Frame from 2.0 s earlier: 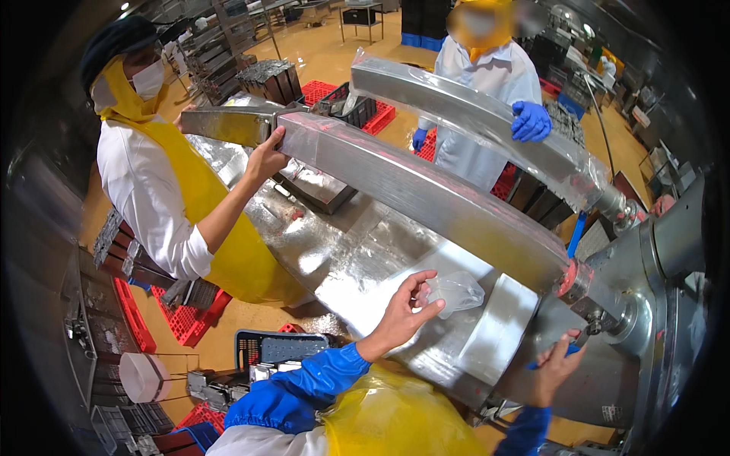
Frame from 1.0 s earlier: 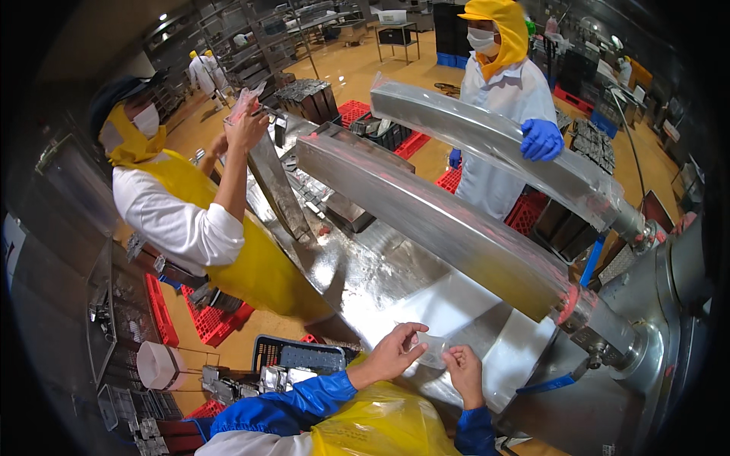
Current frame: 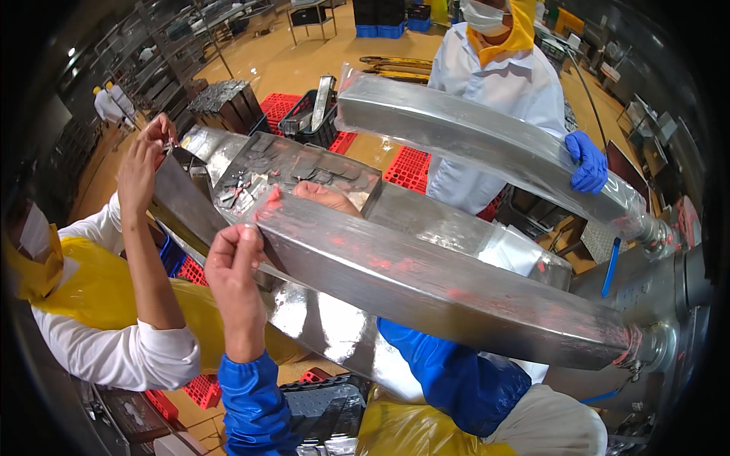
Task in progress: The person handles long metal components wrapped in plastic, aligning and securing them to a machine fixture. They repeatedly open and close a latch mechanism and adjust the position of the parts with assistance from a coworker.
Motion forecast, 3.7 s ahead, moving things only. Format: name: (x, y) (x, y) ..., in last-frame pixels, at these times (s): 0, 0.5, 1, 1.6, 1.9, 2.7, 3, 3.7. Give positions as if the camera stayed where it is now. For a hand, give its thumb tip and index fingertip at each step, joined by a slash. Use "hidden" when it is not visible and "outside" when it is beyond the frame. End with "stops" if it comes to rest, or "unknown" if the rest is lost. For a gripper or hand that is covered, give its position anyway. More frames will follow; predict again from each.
clear plastic sleeve bag: (285, 234) (384, 254) (516, 305) (496, 297) stops
left hand: (256, 232)/(260, 234) (518, 351)/(516, 341) (608, 378)/(608, 373) (547, 441)/(553, 429) (469, 449)/(466, 439) (465, 425)/(463, 411) (482, 422)/(480, 406) (428, 378)/(405, 372)
right hand: (326, 213)/(323, 216) (464, 284)/(459, 288) (517, 398)/(507, 403) (476, 391)/(476, 394) (434, 372)/(440, 367) (434, 367)/(439, 362) (423, 378)/(427, 368) (447, 370)/(447, 368)

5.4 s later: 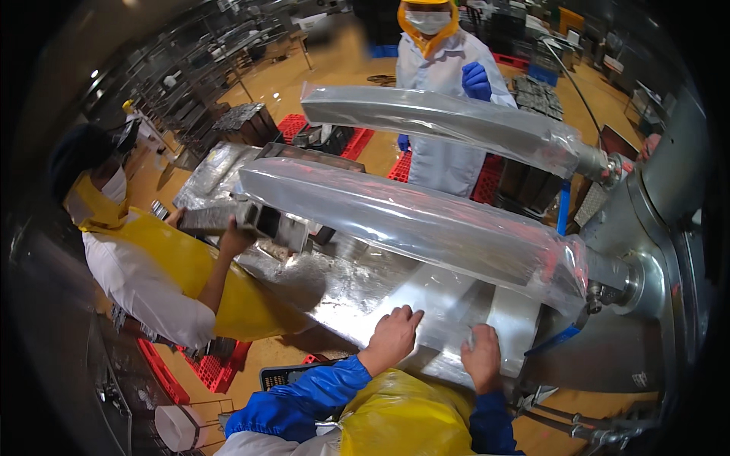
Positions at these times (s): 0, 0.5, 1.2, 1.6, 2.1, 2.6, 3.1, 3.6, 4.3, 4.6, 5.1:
clear plastic sleeve bag: (443, 333) (449, 320) (445, 300) (447, 287) (478, 290) (482, 290) (484, 292) (485, 292) (486, 295) (492, 297) (491, 300)
left hand: (412, 332)/(417, 321) (418, 313)/(418, 315) (430, 302)/(424, 297) (433, 261)/(420, 251) (471, 296)/(457, 285) (479, 303)/(464, 284) (483, 300)/(468, 280) (487, 302)/(471, 278) (490, 305)/(476, 277) (500, 309)/(483, 278) (495, 308)/(481, 276)
right hand: (467, 342)/(474, 332) (465, 341)/(468, 337) (574, 342)/(563, 328) (563, 319)/(557, 311) (566, 319)/(566, 311) (563, 319)/(560, 317) stops

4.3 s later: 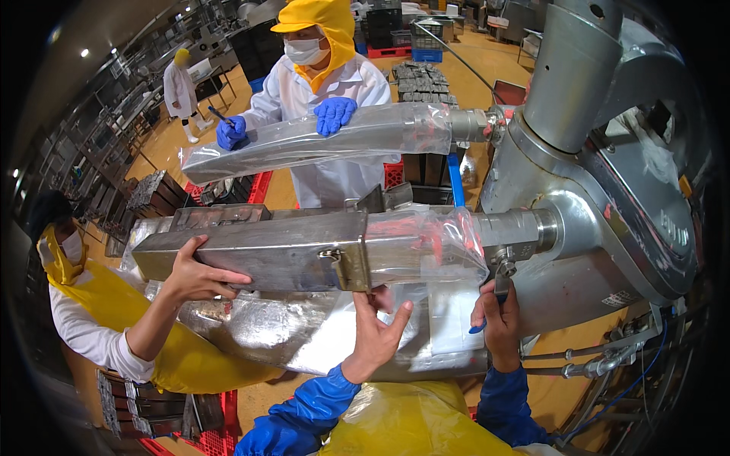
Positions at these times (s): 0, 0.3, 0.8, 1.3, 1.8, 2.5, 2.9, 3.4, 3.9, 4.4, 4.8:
blue valve lever: (489, 309) (489, 308) (488, 310) (490, 308) (489, 309) (441, 314) (429, 311) (509, 306) (485, 313) stops
clear plastic sleeve bag: (399, 298) (406, 298) (407, 301) (416, 300) (430, 302) (384, 302) (328, 301) (353, 310) (381, 311) (392, 341) (287, 315)
left hand: (408, 305)/(382, 284) (419, 306)/(391, 283) (415, 306)/(387, 282) (431, 310)/(399, 280) (433, 320)/(417, 297) (379, 302)/(363, 295) (328, 305)/(309, 289) (347, 312)/(329, 292) (380, 317)/(364, 296) (383, 339)/(375, 326) (265, 323)/(273, 324)
right hand: (487, 296)/(486, 292) (488, 295)/(486, 292) (487, 295)/(485, 291) (483, 298)/(485, 291) (481, 298)/(483, 292) (486, 287)/(471, 287) (498, 275)/(479, 278) (500, 283)/(499, 284) (511, 280)/(491, 269) (407, 338)/(407, 336) (297, 293)/(300, 298)

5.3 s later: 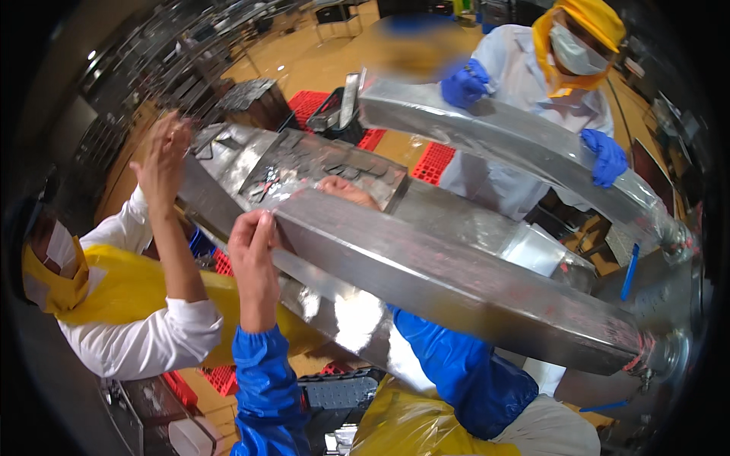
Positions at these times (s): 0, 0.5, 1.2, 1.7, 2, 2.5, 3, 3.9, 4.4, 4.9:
blue valve lever: (605, 406) (605, 406) (600, 401) (634, 402) (647, 391) (635, 397) (623, 403) (607, 400) stops
clear plastic sleeve bag: (302, 245) (342, 251) (388, 267) (462, 276) (479, 285) (520, 284) (505, 281) (498, 278) stops
clear plastic sleeve bag: hidden hidden hidden hidden hidden hidden hidden hidden (444, 358) (504, 364)
left hand: (266, 220)/(271, 220) (441, 333)/(438, 313) (453, 303)/(490, 281) (541, 327)/(577, 304) (566, 343)/(590, 311) (584, 345)/(612, 318) (584, 350)/(620, 322) (420, 406)/(415, 398) (431, 378)/(415, 377) (500, 374)/(484, 381)
right hand: (326, 219)/(326, 226) (470, 255)/(461, 255) (559, 391)/(550, 389) (609, 406)/(593, 394) (598, 407)/(572, 400) (596, 393)/(576, 398) (605, 397)/(582, 390) (432, 371)/(440, 361) (448, 359)/(448, 356) (501, 382)/(508, 370)

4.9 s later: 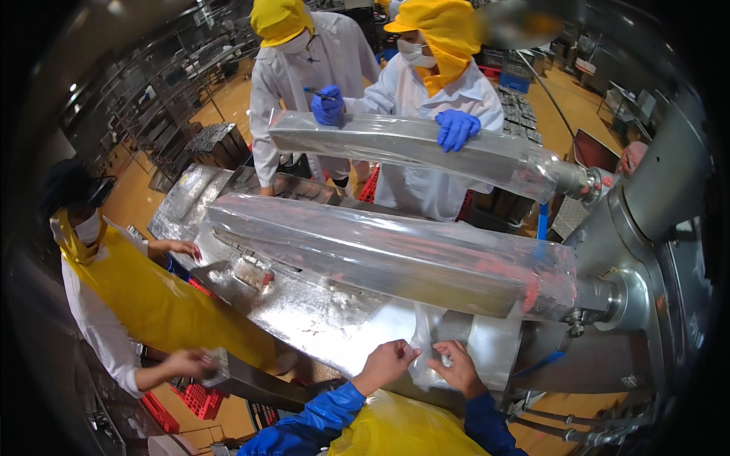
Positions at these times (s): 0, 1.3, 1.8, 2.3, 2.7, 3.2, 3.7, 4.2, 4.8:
clear plastic sleeve bag: (425, 342) (427, 343) (437, 337) (412, 323) (423, 320) (451, 324) hidden hidden hidden
left hand: (420, 350)/(407, 359) (400, 347)/(400, 350) (413, 359)/(405, 368) (381, 329)/(384, 331) (399, 312)/(390, 308) (440, 332)/(424, 320) (439, 295)/(440, 276) unknown
right hand: (428, 362)/(435, 350) (457, 353)/(460, 348) (472, 350)/(465, 355) (568, 354)/(552, 343) (560, 349)/(546, 349) (558, 350)/(545, 349) (548, 346)/(544, 342) (539, 351)/(541, 344) (538, 349)/(539, 343)

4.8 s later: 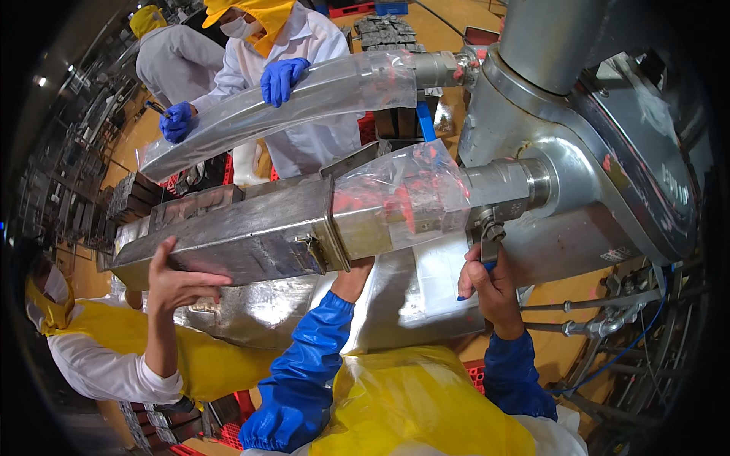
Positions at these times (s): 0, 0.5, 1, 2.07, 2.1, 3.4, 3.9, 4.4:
blue valve lever: (477, 279) (478, 280) (446, 286) (476, 296) (494, 291) (456, 290) stops
clear plastic sleeve bag: hidden hidden hidden (306, 273) (308, 274) (317, 308) (174, 280) (163, 251)
right hand: (470, 265)/(470, 257) (471, 267)/(472, 258) (466, 258)/(459, 256) (492, 244)/(490, 241) (499, 249)/(501, 244) (320, 282)/(323, 285) (166, 247)/(169, 254) (216, 209)/(215, 217)

